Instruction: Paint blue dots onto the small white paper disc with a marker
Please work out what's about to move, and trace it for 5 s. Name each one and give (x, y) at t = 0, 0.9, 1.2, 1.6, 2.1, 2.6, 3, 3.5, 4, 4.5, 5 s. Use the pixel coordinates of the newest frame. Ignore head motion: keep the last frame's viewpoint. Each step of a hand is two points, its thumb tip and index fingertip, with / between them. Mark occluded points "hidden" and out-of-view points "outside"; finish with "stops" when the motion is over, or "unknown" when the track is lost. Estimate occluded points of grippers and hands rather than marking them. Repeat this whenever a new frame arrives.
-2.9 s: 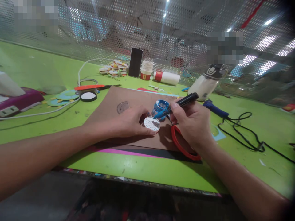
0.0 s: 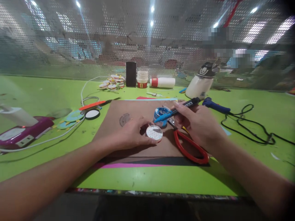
black marker with blue tip: (178, 110) (170, 116) (170, 116) (169, 117) (168, 116) (172, 114) (169, 116) (169, 116) (168, 116) (174, 114) (170, 116)
right hand: (172, 103)/(173, 112) (163, 116)/(169, 130) (163, 117)/(169, 131) (162, 117)/(168, 130) (160, 117)/(164, 126) (165, 112)/(170, 122) (162, 116)/(165, 123) (162, 116)/(166, 123) (161, 117)/(162, 124) (164, 113)/(170, 123) (162, 115)/(166, 121)

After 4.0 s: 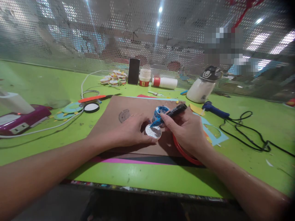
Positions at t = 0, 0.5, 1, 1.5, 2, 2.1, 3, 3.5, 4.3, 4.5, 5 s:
black marker with blue tip: (169, 115) (175, 113) (171, 115) (169, 115) (170, 115) (173, 113) (177, 111) (172, 114) (167, 120) (168, 118) (182, 110)
left hand: (158, 141)/(150, 133) (158, 142)/(151, 132) (158, 141)/(150, 132) (158, 141)/(150, 132) (159, 141)/(150, 131) (158, 141)/(150, 132) (157, 140)/(155, 128) (158, 141)/(152, 132) stops
right hand: (161, 115)/(162, 122) (166, 111)/(170, 122) (163, 113)/(166, 119) (162, 114)/(164, 118) (162, 113)/(166, 121) (166, 109)/(169, 119) (168, 108)/(170, 115) (163, 113)/(164, 118) (157, 122)/(156, 123) (156, 121)/(156, 121) (173, 104)/(175, 119)

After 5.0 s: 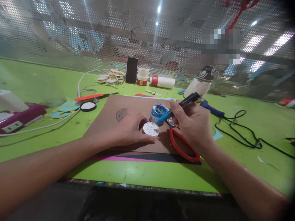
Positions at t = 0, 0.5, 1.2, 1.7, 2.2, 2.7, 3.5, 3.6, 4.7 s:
black marker with blue tip: (178, 108) (169, 111) (167, 113) (166, 114) (175, 112) (169, 113) (168, 113) (168, 113) (174, 110)
right hand: (170, 102)/(171, 117) (161, 112)/(161, 116) (158, 113)/(160, 117) (157, 116)/(158, 118) (163, 109)/(167, 117) (159, 112)/(161, 119) (158, 113)/(159, 116) (158, 113)/(160, 116) (166, 107)/(169, 117)

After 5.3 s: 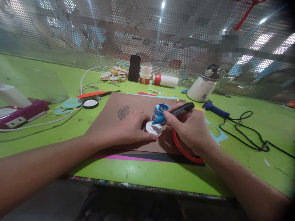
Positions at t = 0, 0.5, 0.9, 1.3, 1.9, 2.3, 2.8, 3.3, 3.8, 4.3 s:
black marker with blue tip: (173, 114) (172, 114) (171, 114) (171, 114) (176, 112) (173, 114) (172, 115) (173, 113) (184, 108) (178, 110)
right hand: (165, 112)/(165, 117) (163, 113)/(164, 118) (161, 113)/(164, 120) (160, 114)/(165, 123) (166, 109)/(171, 115) (164, 112)/(167, 117) (162, 113)/(166, 121) (163, 109)/(168, 120) (173, 103)/(174, 108) (168, 108)/(169, 114)

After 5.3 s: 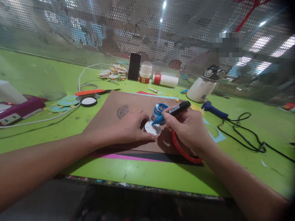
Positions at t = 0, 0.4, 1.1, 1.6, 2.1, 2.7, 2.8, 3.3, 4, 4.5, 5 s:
black marker with blue tip: (171, 112) (169, 114) (176, 110) (172, 112) (171, 112) (170, 112) (170, 112) (170, 110) (182, 109) (174, 111) (172, 113)
right hand: (163, 114)/(163, 118) (158, 116)/(162, 121) (167, 107)/(171, 119) (163, 112)/(164, 119) (162, 113)/(161, 116) (160, 110)/(160, 113) (160, 110)/(161, 113) (162, 108)/(162, 115) (172, 107)/(172, 113) (165, 112)/(164, 116) (163, 114)/(162, 119)

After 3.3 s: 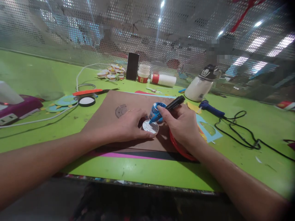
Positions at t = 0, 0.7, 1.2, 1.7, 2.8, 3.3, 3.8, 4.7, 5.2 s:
black marker with blue tip: (167, 109) (178, 108) (171, 110) (169, 111) (166, 111) (175, 107) (169, 110) stops
left hand: (155, 136)/(147, 125) (156, 135)/(151, 127) (155, 135)/(147, 126) (156, 135)/(147, 126) (155, 136)/(153, 123) (155, 136)/(150, 125) stops
right hand: (160, 107)/(160, 114) (169, 106)/(169, 111) (162, 111)/(161, 115) (160, 112)/(159, 118) (156, 112)/(160, 119) (164, 105)/(168, 118) (159, 110)/(160, 118) stops

